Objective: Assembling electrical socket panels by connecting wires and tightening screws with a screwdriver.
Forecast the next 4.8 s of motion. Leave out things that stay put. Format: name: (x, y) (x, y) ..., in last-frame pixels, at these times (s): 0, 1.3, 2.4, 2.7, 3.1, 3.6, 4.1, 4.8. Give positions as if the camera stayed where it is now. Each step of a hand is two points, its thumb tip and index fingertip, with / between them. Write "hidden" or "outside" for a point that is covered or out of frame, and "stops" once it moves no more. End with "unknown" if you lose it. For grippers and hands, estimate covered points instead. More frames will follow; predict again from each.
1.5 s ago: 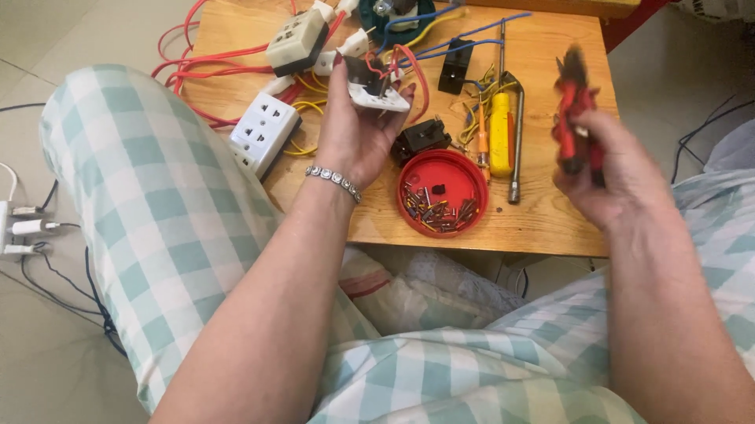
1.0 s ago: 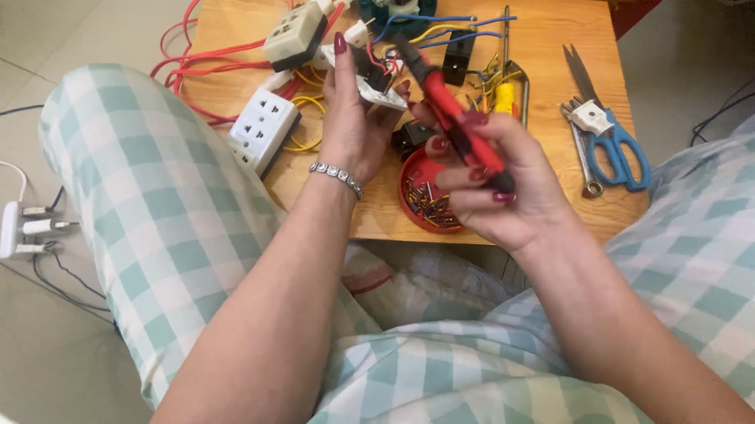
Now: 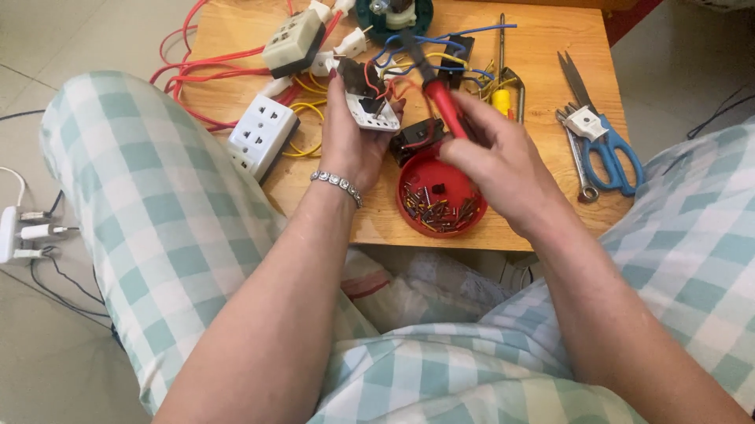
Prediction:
red and black cutting pliers: (439, 94) (445, 89) (542, 105) (550, 129) (550, 138) stops
white socket panel with wires: (366, 94) (361, 95) (359, 87) (359, 81) (375, 68) (407, 82) (400, 82) (376, 71)
left hand: (334, 76)/(371, 77) (332, 74)/(363, 72) (330, 72)/(366, 71) (325, 74)/(362, 70) (365, 62)/(360, 48) (398, 79)/(365, 63) (382, 77)/(381, 69) (358, 70)/(352, 61)
right hand: (448, 149)/(444, 101) (432, 151)/(448, 91) (519, 141)/(557, 106) (535, 158)/(569, 133) (449, 132)/(442, 124) (456, 111)/(440, 109) (444, 115)/(440, 114) (431, 128)/(422, 130)

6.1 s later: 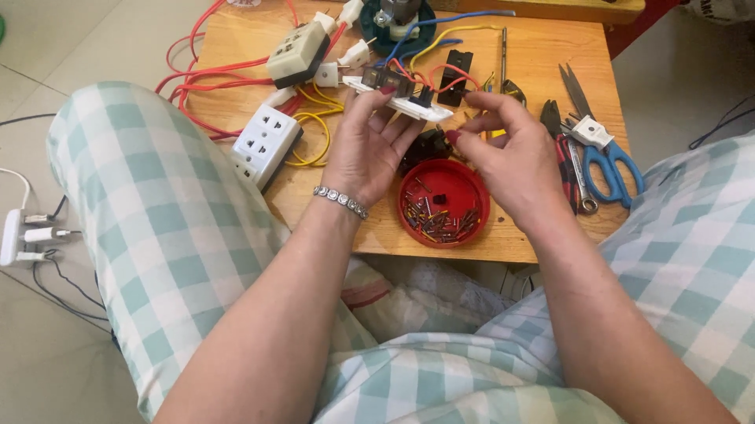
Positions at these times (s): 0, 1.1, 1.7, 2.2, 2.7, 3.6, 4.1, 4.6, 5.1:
white socket panel with wires: (398, 94) (442, 97) (423, 97) (432, 108) (440, 117) (427, 107) (425, 102) (431, 90) (432, 89)
left hand: (388, 91)/(369, 72) (433, 134)/(438, 87) (419, 131)/(401, 66) (424, 143)/(427, 68) (424, 144)/(435, 92) (420, 133)/(411, 89) (417, 131)/(407, 96) (411, 124)/(424, 94) (411, 119)/(419, 97)
right hand: (460, 141)/(468, 102) (472, 123)/(482, 78) (488, 108)/(487, 97) (467, 116)/(473, 113) (461, 122)/(472, 103) (487, 107)/(490, 106) (470, 125)/(472, 91) (478, 107)/(472, 88) (479, 105)/(469, 95)

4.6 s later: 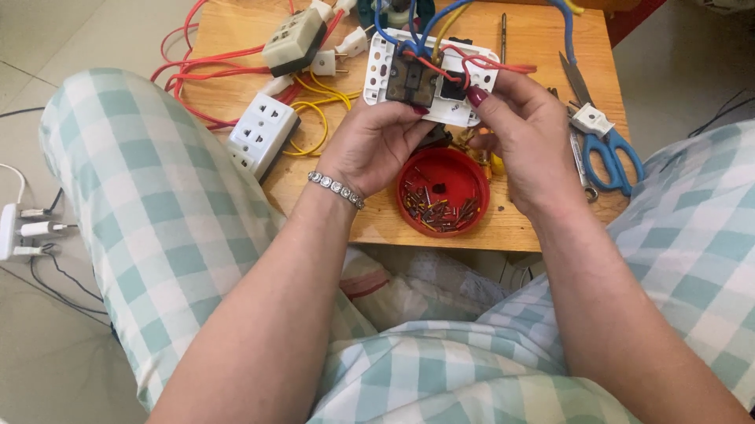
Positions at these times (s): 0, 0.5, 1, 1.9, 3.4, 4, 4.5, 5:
white socket panel with wires: (429, 80) (431, 79) (459, 71) (417, 54) (424, 49) (439, 48) (423, 52) (421, 53)
left hand: (409, 115)/(422, 84) (409, 110)/(417, 87) (388, 65)/(410, 53) (357, 69)/(387, 64) (429, 77)/(407, 66) (441, 91)/(411, 54) (423, 79)/(402, 50) (433, 83)/(403, 50)
right hand: (477, 97)/(471, 78) (479, 95)/(469, 85) (494, 95)/(490, 80) (486, 80)/(452, 88) (448, 109)/(441, 91) (456, 104)/(452, 87) (448, 110)/(441, 96) (448, 110)/(441, 99)

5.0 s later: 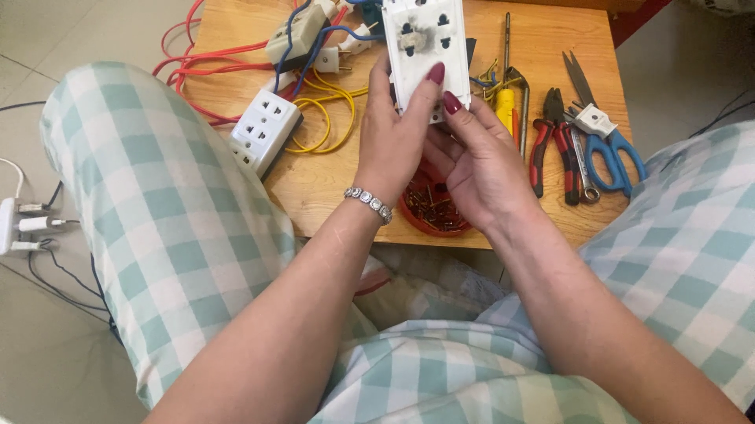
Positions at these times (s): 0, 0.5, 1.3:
white socket panel with wires: (426, 52) (435, 48) (440, 47)
left hand: (437, 83)/(407, 48) (444, 89)/(412, 41) (441, 91)/(417, 30)
right hand: (452, 110)/(445, 99) (455, 114)/(446, 95) (470, 101)/(462, 79)

